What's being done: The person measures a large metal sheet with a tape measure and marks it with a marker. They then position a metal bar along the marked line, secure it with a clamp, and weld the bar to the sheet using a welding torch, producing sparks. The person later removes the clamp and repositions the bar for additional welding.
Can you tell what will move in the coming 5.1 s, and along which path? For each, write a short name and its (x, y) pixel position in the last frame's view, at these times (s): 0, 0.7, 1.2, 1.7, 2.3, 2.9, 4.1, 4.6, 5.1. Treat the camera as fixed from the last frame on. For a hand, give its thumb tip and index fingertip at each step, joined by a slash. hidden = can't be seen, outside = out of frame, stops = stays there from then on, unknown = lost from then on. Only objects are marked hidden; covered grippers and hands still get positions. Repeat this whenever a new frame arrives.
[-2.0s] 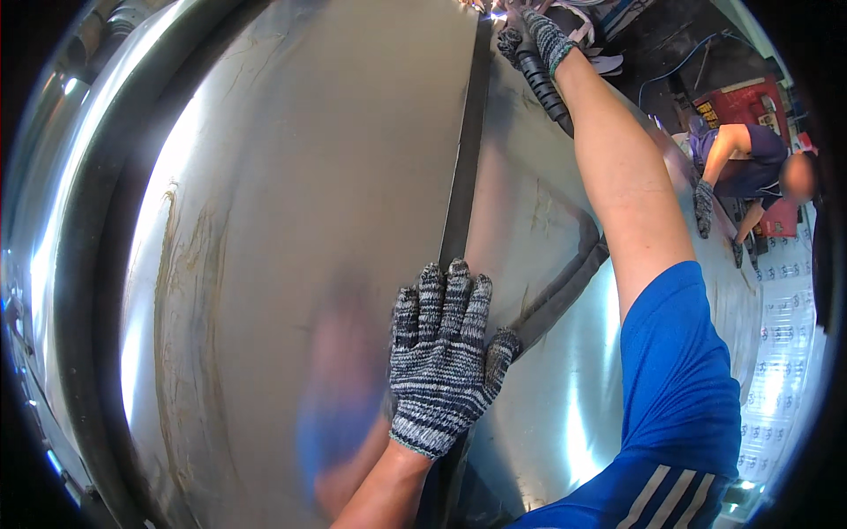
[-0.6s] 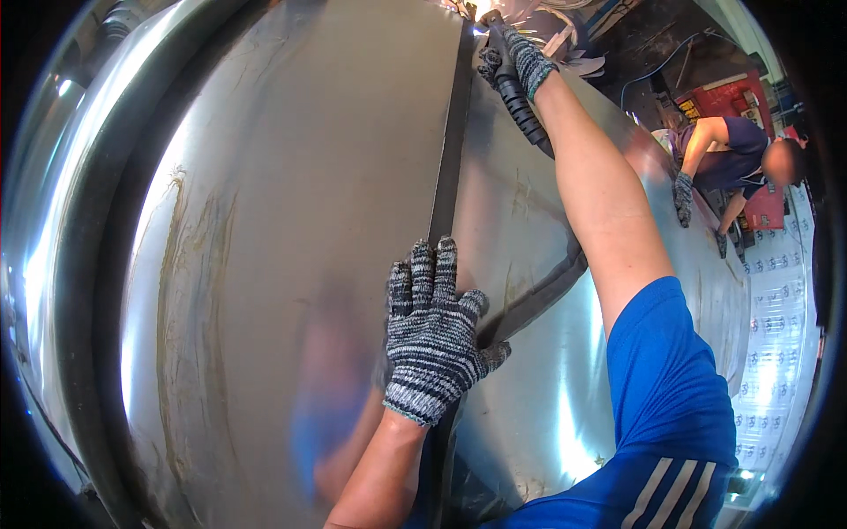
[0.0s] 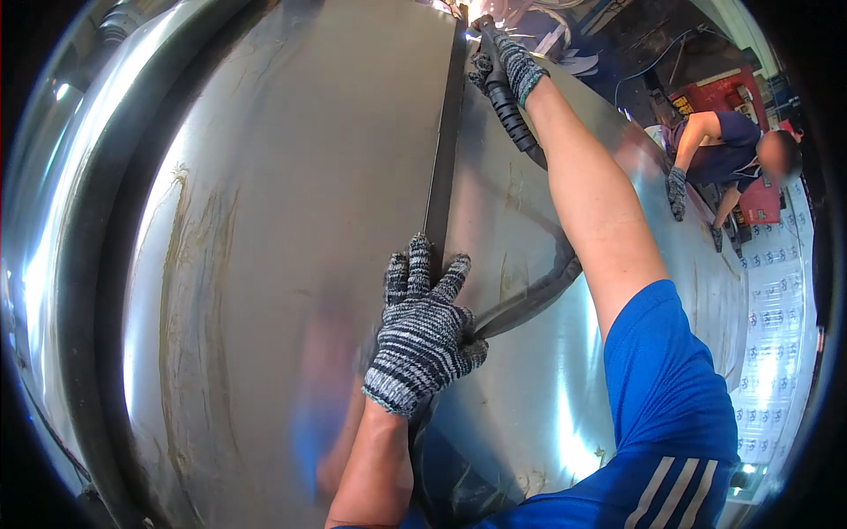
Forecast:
black welding torch with red-banded hose: (495, 79) (498, 87) (499, 89) (502, 95) (517, 103) (530, 102) (556, 104) (570, 114) (578, 122)
left hand: (475, 347)/(467, 327) (479, 344)/(468, 328) (478, 345)/(475, 322) (473, 330)/(467, 316) (468, 332)/(464, 319) (470, 333)/(460, 322) (467, 330)/(460, 311) (473, 401)/(456, 358) (459, 457)/(448, 410)
right hand: (487, 14)/(470, 33) (484, 18)/(472, 43) (493, 20)/(480, 41) (499, 23)/(486, 51) (508, 26)/(486, 49) (521, 24)/(496, 44) (546, 27)/(522, 41) (556, 31)/(527, 58) (551, 32)/(523, 58)

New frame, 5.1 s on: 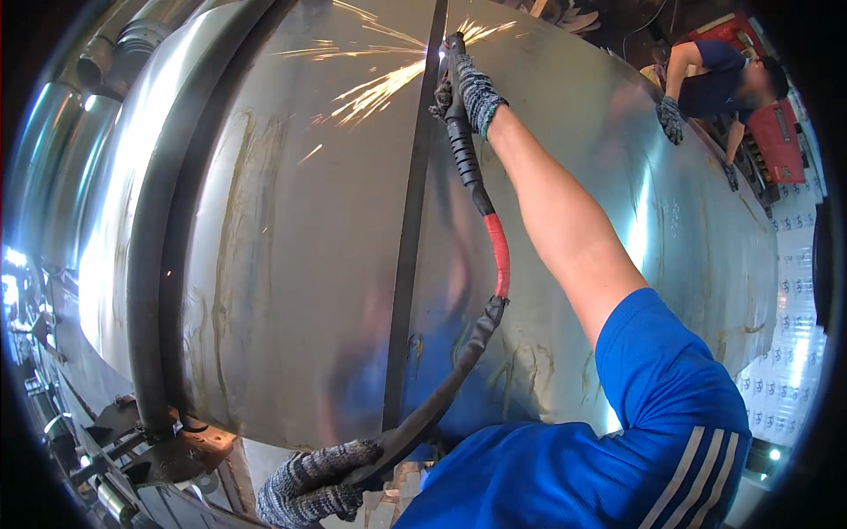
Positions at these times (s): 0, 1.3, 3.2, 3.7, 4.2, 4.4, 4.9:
black welding torch with red-banded hose: (457, 108) (477, 140) (474, 207) (478, 235) (474, 288) (472, 305) (471, 339)
left hand: (355, 500)/(363, 452) outside/(409, 511) outside/(405, 512) outside/(392, 526) outside outside outside
right hand: (455, 35)/(442, 74) (470, 43)/(448, 85) (485, 75)/(454, 115) (488, 88)/(460, 129) (477, 119)/(451, 144) (481, 128)/(456, 170) (490, 151)/(455, 191)

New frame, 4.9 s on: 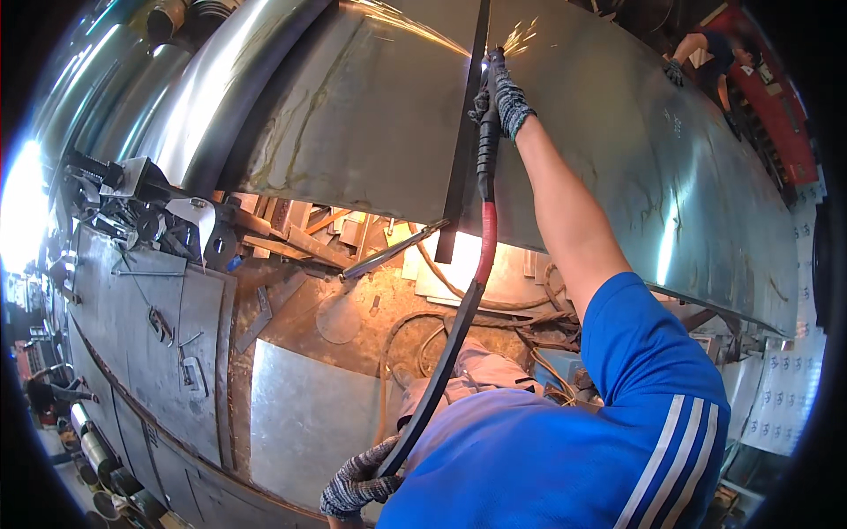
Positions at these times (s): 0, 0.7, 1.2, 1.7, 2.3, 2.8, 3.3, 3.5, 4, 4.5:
black welding torch with red-banded hose: (491, 116) (490, 140) (485, 161) (484, 176) (478, 202) (476, 223) (471, 232) (475, 234) (468, 259) (467, 271)
left hand: (397, 482)/(392, 440) (381, 499)/(381, 460) (368, 505)/(373, 470) (367, 507)/(367, 476) (362, 509)/(364, 482) (355, 510)/(356, 488) (354, 510)/(357, 491) (348, 503)/(349, 485) (349, 514)/(352, 497) (342, 515)/(347, 500)
right hand: (503, 49)/(481, 81) (500, 66)/(482, 96) (493, 80)/(480, 111) (499, 94)/(481, 136) (501, 112)/(478, 154) (503, 127)/(478, 174) (500, 140)/(477, 192) (501, 147)/(480, 199) (497, 155)/(462, 198) (498, 177)/(461, 214)

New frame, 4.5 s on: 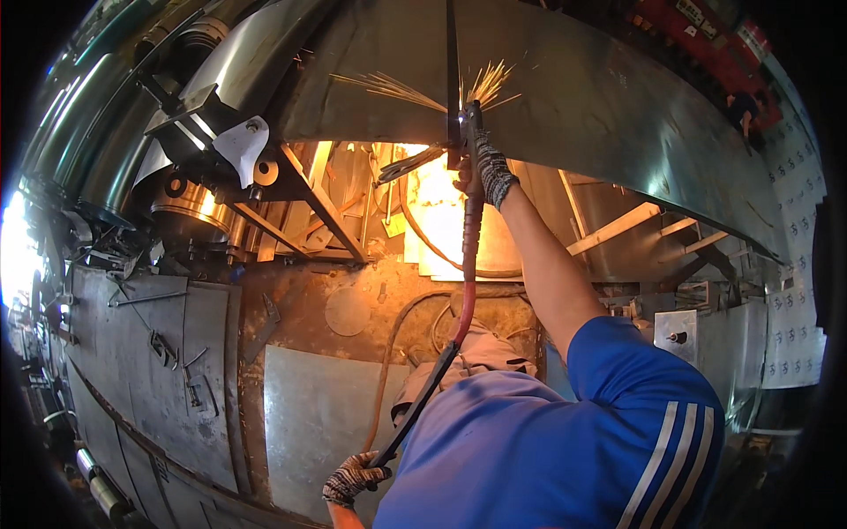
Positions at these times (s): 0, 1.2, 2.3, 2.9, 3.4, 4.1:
black welding torch with red-banded hose: (474, 177) (477, 211) (482, 267) (303, 392) (241, 461) (77, 271)
left hand: (388, 473)/(389, 457) (391, 478)/(392, 465) (387, 477)/(382, 460) (406, 431)/(407, 415) (248, 468)/(269, 452) (31, 277)/(44, 222)
right hand: (483, 113)/(458, 149) (475, 157)/(463, 183) (494, 229)/(468, 253) (310, 423)/(302, 393) (379, 438)/(366, 410) (266, 325)/(269, 327)

